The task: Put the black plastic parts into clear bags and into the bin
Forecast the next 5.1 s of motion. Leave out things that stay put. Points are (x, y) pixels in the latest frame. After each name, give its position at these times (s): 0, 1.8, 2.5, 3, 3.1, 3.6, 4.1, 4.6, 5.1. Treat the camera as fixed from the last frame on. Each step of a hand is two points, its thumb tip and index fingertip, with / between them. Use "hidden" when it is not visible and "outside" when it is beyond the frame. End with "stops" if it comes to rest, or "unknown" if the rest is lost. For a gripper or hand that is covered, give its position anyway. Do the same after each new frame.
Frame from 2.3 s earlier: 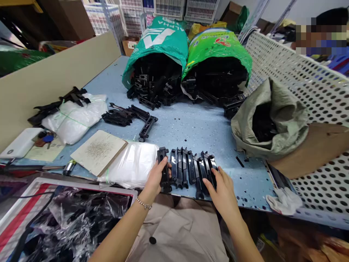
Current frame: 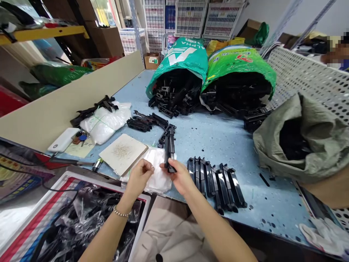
black plastic part pair: (194, 173) (185, 164) (185, 159) (171, 160) (174, 161) (177, 161) (185, 173) (167, 171) hidden
clear plastic bag: hidden hidden (160, 171) (158, 174) (155, 172) (160, 172) (161, 171) (168, 173) hidden
right hand: (170, 160)/(167, 163) (195, 159)/(185, 156) (189, 169)/(183, 168) (174, 167)/(170, 170) (175, 168)/(171, 169) (181, 167)/(174, 170) (188, 176)/(174, 181) (173, 181)/(173, 188) (208, 174)/(197, 172)

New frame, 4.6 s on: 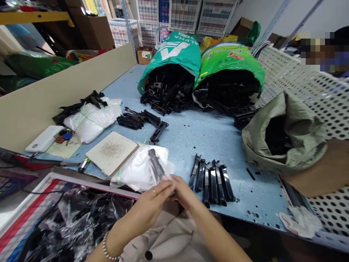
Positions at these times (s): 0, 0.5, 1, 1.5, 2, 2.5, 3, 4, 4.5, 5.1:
black plastic part pair: (197, 172) (197, 172) (196, 174) (192, 168) (190, 152) (199, 159) (176, 162) (165, 169) (67, 245) hidden
clear plastic bag: hidden hidden hidden (153, 166) (154, 166) (154, 167) (152, 168) (162, 168) (73, 237) hidden
clear plastic bag: hidden hidden hidden hidden hidden hidden hidden (180, 159) (181, 159) (159, 177)
right hand: (164, 179)/(164, 185) (198, 170)/(188, 168) (196, 158)/(191, 160) (204, 163)/(188, 161) (185, 157)/(186, 158) (204, 165)/(203, 155) (170, 168)/(170, 166) (165, 177)/(165, 178) (174, 173)/(171, 172) (165, 163)/(166, 166)

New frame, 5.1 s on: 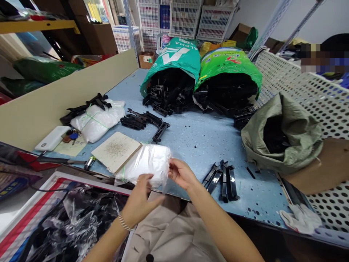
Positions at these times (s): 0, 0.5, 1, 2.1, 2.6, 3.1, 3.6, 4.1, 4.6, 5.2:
black plastic part pair: (228, 181) (228, 181) (228, 181) (228, 181) (229, 178) (221, 176) (193, 169) (174, 161) (170, 149) (163, 148)
clear plastic bag: (162, 173) (178, 172) (180, 176) (198, 169) hidden hidden hidden hidden hidden hidden
clear plastic bag: hidden hidden hidden hidden hidden hidden (156, 164) (155, 165) (155, 167) (149, 167)
left hand: (158, 196)/(153, 181) (181, 169)/(170, 172) (163, 168)/(171, 169) (186, 182)/(201, 169) unknown
right hand: (168, 160)/(168, 164) (181, 163)/(182, 170) (218, 176)/(210, 175) (204, 183)/(200, 180) (224, 181)/(226, 173) (225, 187)/(223, 182) (195, 178)/(193, 175) (178, 170)/(175, 171) (173, 158)/(172, 159) (164, 156)/(165, 156)

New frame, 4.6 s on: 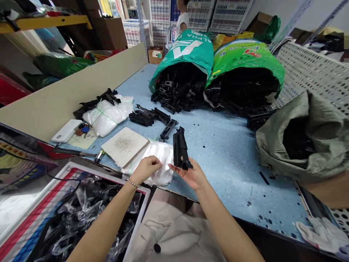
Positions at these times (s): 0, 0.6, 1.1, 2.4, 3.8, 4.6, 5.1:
black plastic part pair: (181, 148) (172, 147) (168, 169) hidden hidden hidden hidden
black plastic bracket: (168, 130) (168, 130) (168, 130) (180, 143) hidden hidden hidden
black plastic bracket: (161, 116) (161, 116) (161, 116) (161, 116) (162, 115) (190, 155) hidden
left hand: (162, 165)/(160, 169) (145, 165)/(152, 165) (146, 161)/(153, 146) unknown
right hand: (182, 158)/(181, 159) (172, 155)/(172, 155) (175, 176)/(170, 181) (179, 137)/(173, 142) (168, 115)/(167, 115) (201, 151)/(199, 160) (167, 123)/(164, 121)

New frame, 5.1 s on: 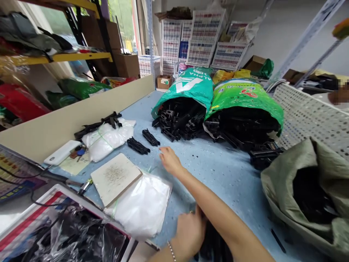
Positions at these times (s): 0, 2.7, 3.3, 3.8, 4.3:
left hand: (205, 217)/(202, 213) (193, 192)/(183, 173) (183, 211)/(183, 197) (185, 202)/(184, 191) (198, 193)/(199, 188)
right hand: (163, 156)/(160, 152) (199, 194)/(197, 200) (216, 158)/(216, 155) (215, 164)/(220, 160) (202, 191)/(202, 192)

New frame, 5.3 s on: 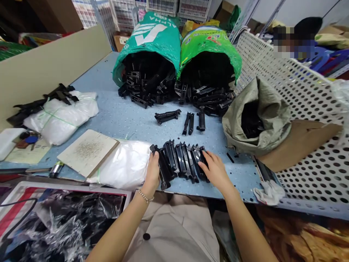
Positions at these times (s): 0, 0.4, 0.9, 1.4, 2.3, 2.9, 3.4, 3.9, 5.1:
black plastic part pair: (162, 166) (161, 169) (152, 164) (138, 157) (132, 170) hidden hidden hidden hidden
clear plastic bag: hidden hidden (133, 165) (124, 175) (130, 169) hidden hidden hidden hidden
black plastic part pair: (173, 158) (173, 158) (173, 158) (173, 158) (173, 158) (170, 157) (162, 149) (158, 159) (142, 162)
left hand: (158, 154)/(160, 152) (149, 171)/(142, 161) (133, 171)/(127, 173) (124, 173)/(123, 174) (125, 196)/(136, 177) unknown
right hand: (200, 163)/(201, 154) (161, 189)/(160, 178) (155, 179)/(150, 174) (141, 171)/(137, 169) (141, 175)/(138, 184) (164, 160)/(153, 157) (168, 149)/(163, 145) (155, 172)/(151, 172) (141, 175)/(141, 172)

